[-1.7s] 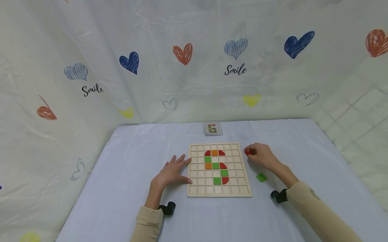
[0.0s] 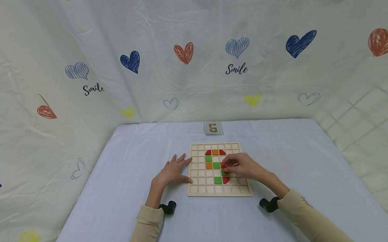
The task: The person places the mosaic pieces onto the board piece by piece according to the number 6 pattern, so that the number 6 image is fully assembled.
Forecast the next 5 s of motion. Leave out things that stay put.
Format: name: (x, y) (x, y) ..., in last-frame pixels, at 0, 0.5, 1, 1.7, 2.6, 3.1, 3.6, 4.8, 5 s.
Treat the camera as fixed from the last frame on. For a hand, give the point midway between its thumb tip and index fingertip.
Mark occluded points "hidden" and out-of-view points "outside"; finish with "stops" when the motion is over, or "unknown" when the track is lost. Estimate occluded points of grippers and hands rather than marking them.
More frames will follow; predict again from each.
red quarter-circle mosaic tile: (224, 167) (214, 174) (209, 176) (210, 180) stops
green square mosaic tile: (262, 177) (262, 177) (262, 177) (262, 177) (262, 177) (262, 177) (261, 177) (251, 173) (246, 172)
right hand: (229, 169) (217, 176) (212, 179) (218, 175) (246, 172) (260, 176) (264, 178) (255, 174) (251, 173)

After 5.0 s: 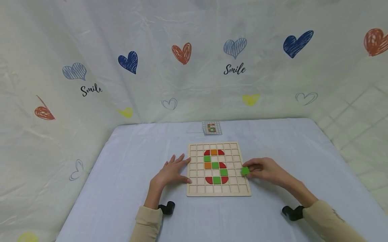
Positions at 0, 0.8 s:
green square mosaic tile: (245, 171) (224, 171)
right hand: (250, 172) (231, 171)

